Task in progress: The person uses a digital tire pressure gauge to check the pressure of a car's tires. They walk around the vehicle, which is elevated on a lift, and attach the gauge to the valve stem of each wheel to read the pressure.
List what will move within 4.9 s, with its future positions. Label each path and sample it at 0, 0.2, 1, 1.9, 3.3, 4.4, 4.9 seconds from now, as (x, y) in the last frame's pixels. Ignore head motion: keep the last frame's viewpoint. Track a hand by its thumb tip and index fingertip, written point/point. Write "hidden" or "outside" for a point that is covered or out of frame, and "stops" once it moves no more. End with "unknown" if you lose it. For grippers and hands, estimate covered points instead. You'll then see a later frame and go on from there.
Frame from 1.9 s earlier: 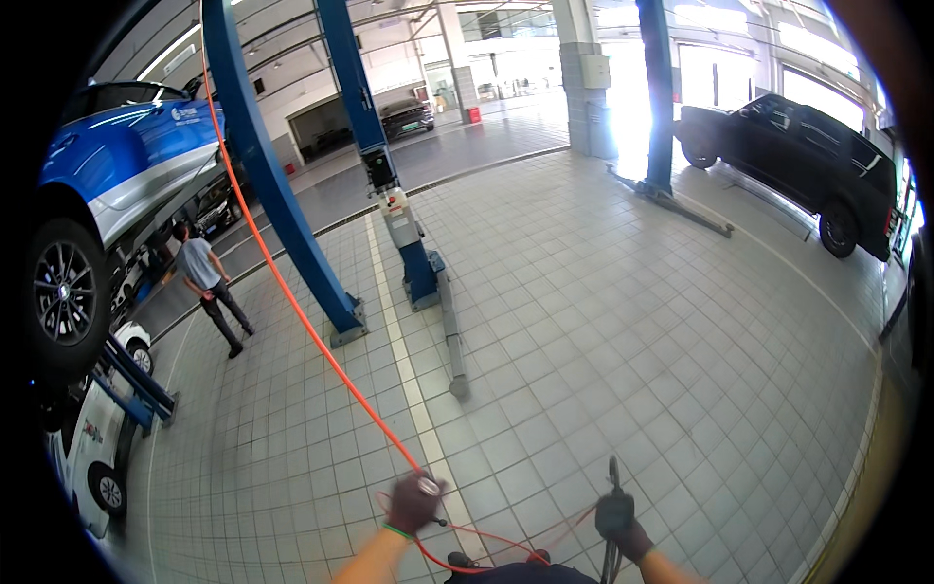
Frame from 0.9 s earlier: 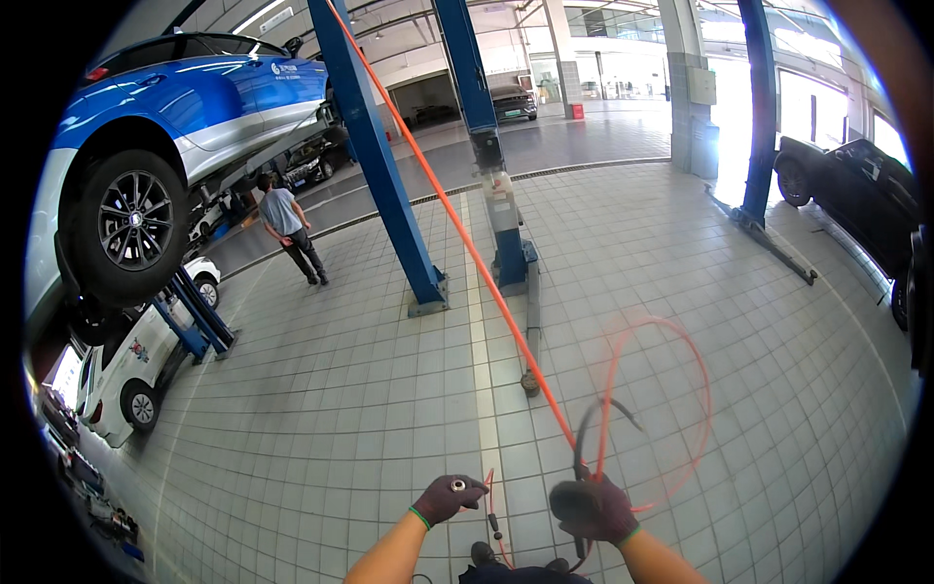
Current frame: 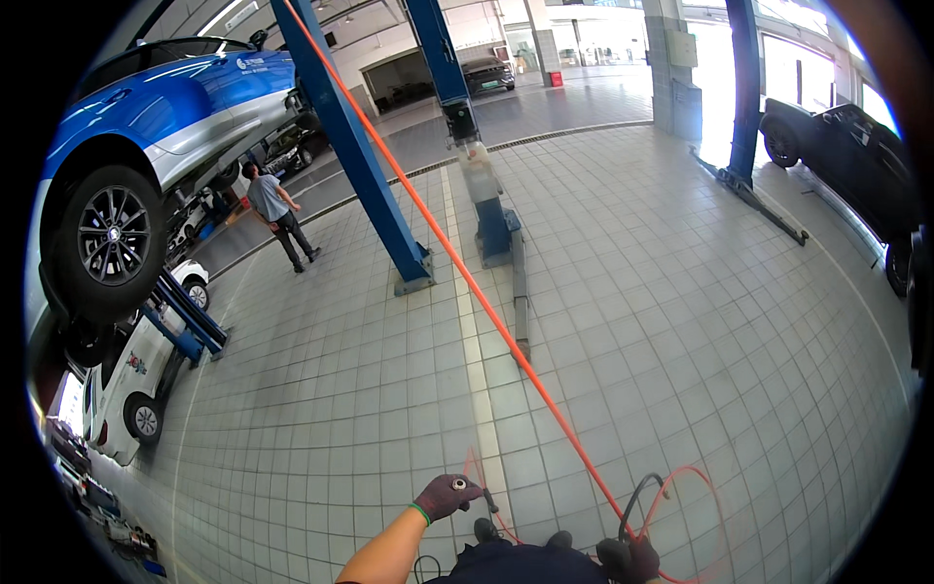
digital tire pressure gauge: (614, 553) (606, 548) (494, 519) (210, 374) (147, 482) hidden hidden
orange air hose: (584, 460) (580, 459) (446, 472) (255, 438) (223, 485) hidden outside
left hand: (481, 490)/(477, 496) (479, 492)/(472, 496) (343, 490)/(340, 483) (257, 468)/(256, 466) (224, 496)/(228, 500) outside (322, 575)/(323, 572)
right hand: (609, 564)/(618, 540) (601, 559)/(608, 536) (515, 537)/(517, 515) (223, 381)/(215, 371) (186, 502)/(180, 499) unknown

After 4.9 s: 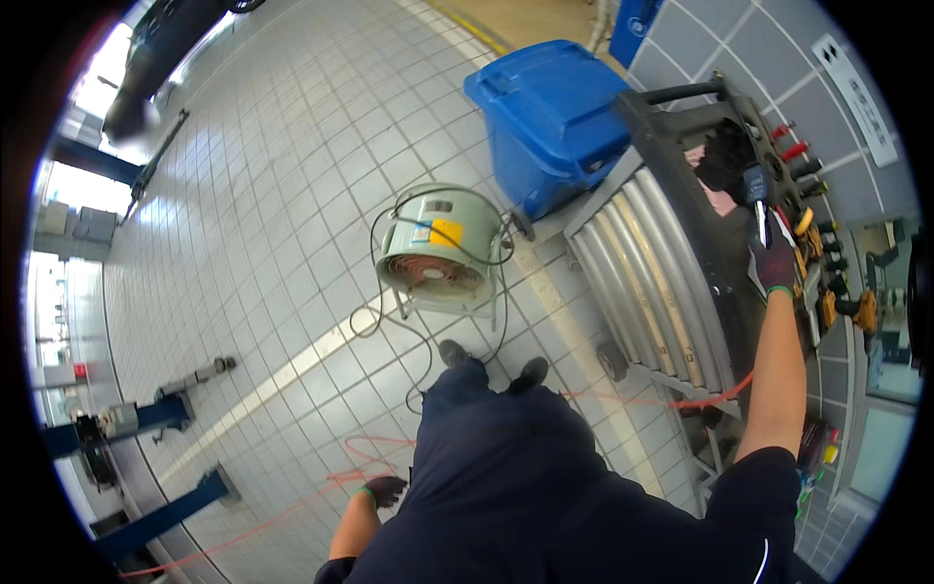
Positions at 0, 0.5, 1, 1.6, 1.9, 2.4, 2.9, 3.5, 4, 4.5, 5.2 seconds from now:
digital tire pressure gauge: (756, 190) (757, 230) stops
orange air hose: (642, 401) (377, 445) stops
black power cord with white plug: (387, 314) (387, 314) (387, 314) (296, 209) (206, 364) (160, 477) (118, 451) (101, 470) (77, 445) (58, 410) (54, 412)
left hand: (398, 481)/(403, 482) (331, 376)/(326, 369) (365, 533)/(365, 537) (311, 425)/(315, 428) (186, 389)/(206, 367) (140, 478)/(140, 473) (109, 446)/(112, 440) (103, 469)/(104, 466) (81, 449)/(80, 445) (61, 433)/(59, 436) unknown
right hand: (756, 244)/(772, 215) (567, 257)/(579, 231) (516, 250)/(535, 265) (324, 208)/(324, 211) (233, 373)/(230, 373) (198, 400)/(202, 397) (112, 432)/(111, 430) (85, 473)/(90, 476) unknown

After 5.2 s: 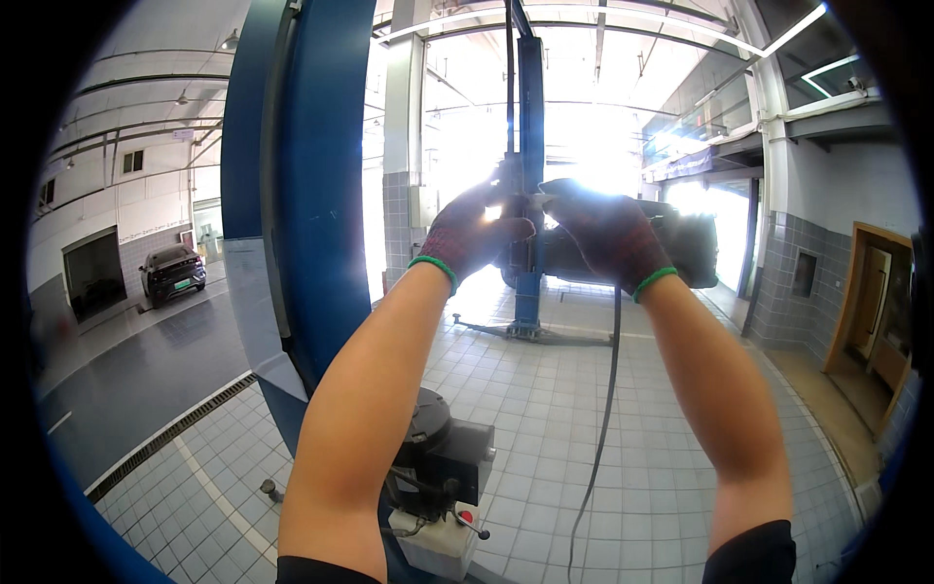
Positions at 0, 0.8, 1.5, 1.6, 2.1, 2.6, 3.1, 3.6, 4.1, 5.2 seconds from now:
black power cord with white plug: (616, 328) (575, 337) (586, 536) stops
left hand: (531, 227)/(505, 175) (511, 220)/(505, 179) outside/(503, 566) outside outside outside unknown
right hand: (550, 211)/(554, 196) (528, 218)/(518, 195) outside outside unknown

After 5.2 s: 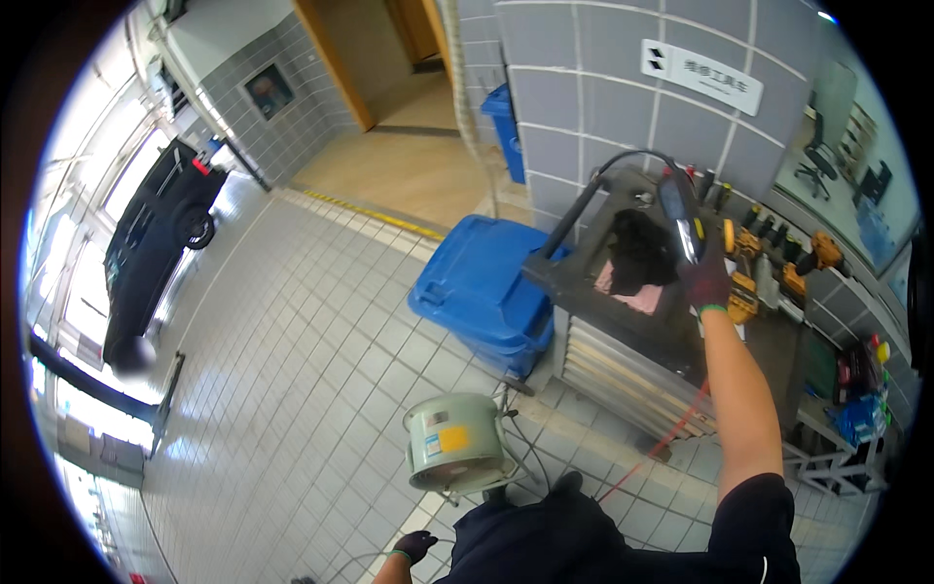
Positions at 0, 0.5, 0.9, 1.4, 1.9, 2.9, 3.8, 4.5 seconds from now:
digital tire pressure gauge: (679, 204) (689, 442) outside outside outside hidden hidden hidden
orange air hose: (657, 445) (599, 538) outside outside outside hidden hidden hidden
left hand: (437, 540)/(433, 535) (463, 413)/(451, 367) (564, 549)/(582, 546) outside outside unknown
right hand: (683, 266)/(710, 226) (648, 488)/(688, 457) outside outside outside unknown

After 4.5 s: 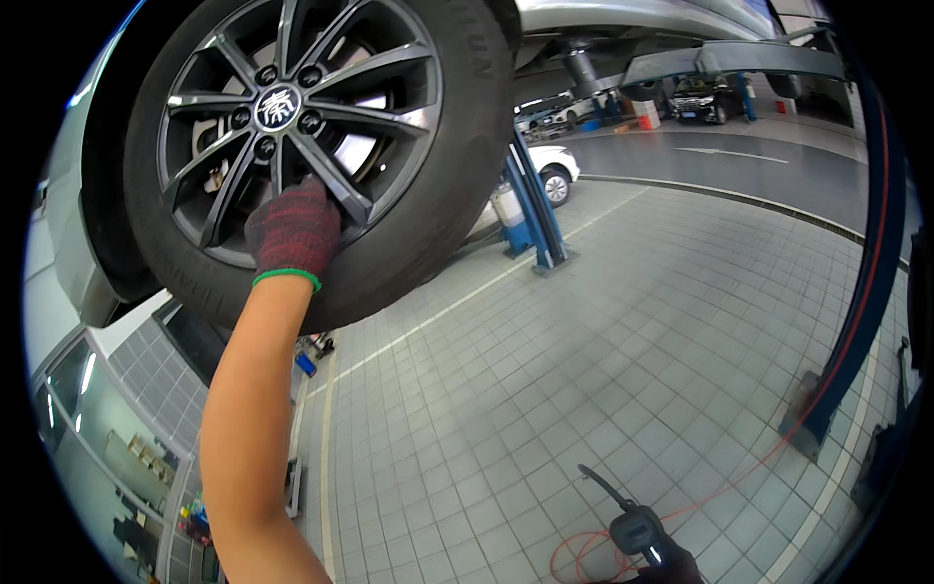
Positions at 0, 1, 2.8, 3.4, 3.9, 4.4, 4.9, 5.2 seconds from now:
digital tire pressure gauge: (636, 531) (663, 494) (647, 508) (637, 531) (616, 522) (589, 463) (512, 199) (503, 235)
orange air hose: (587, 552) (623, 517) (696, 471) (695, 476) (616, 554) (642, 557) (656, 579) (639, 560)
left hand: (320, 204)/(309, 206) (304, 209)/(286, 208) (470, 531)/(471, 523) (540, 551)/(529, 522) (552, 578)/(545, 571) (510, 512)/(501, 511) (307, 223)/(294, 226) (313, 220)/(296, 221)
right hand: (643, 571)/(656, 535) (695, 514)/(685, 482) (689, 521)/(669, 492) (689, 533)/(657, 512) (655, 543)/(644, 509) (624, 515)/(621, 474) (551, 367)/(537, 307) (533, 372)/(524, 292)

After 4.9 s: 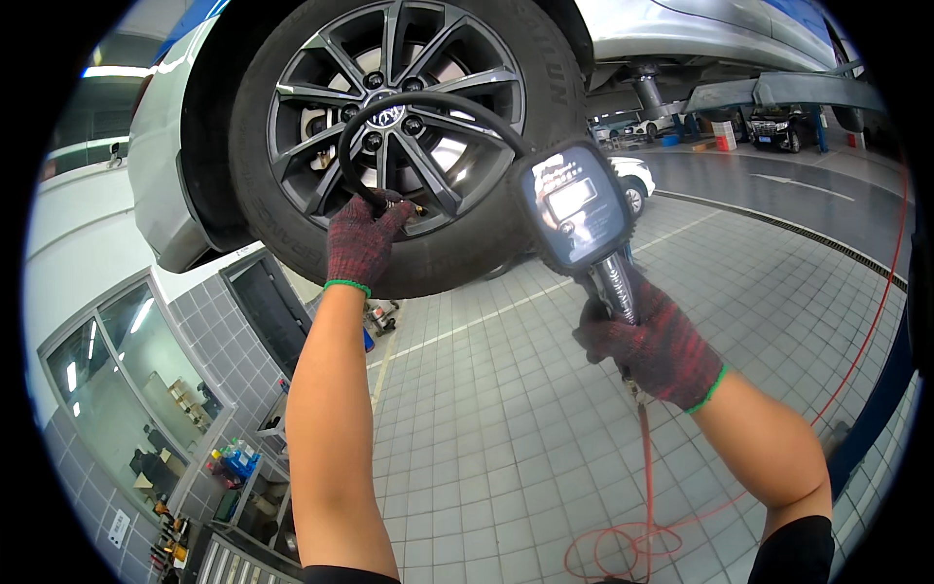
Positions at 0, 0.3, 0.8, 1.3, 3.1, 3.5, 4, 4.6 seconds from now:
digital tire pressure gauge: (575, 209) (567, 237) (576, 240) (561, 239) stops
orange air hose: (639, 540) (631, 528) (609, 498) (607, 482) stops
right hand: (585, 336)/(582, 293) (573, 344)/(578, 285) (569, 320)/(584, 279) (554, 312)/(576, 269) (548, 310)/(564, 271) stops

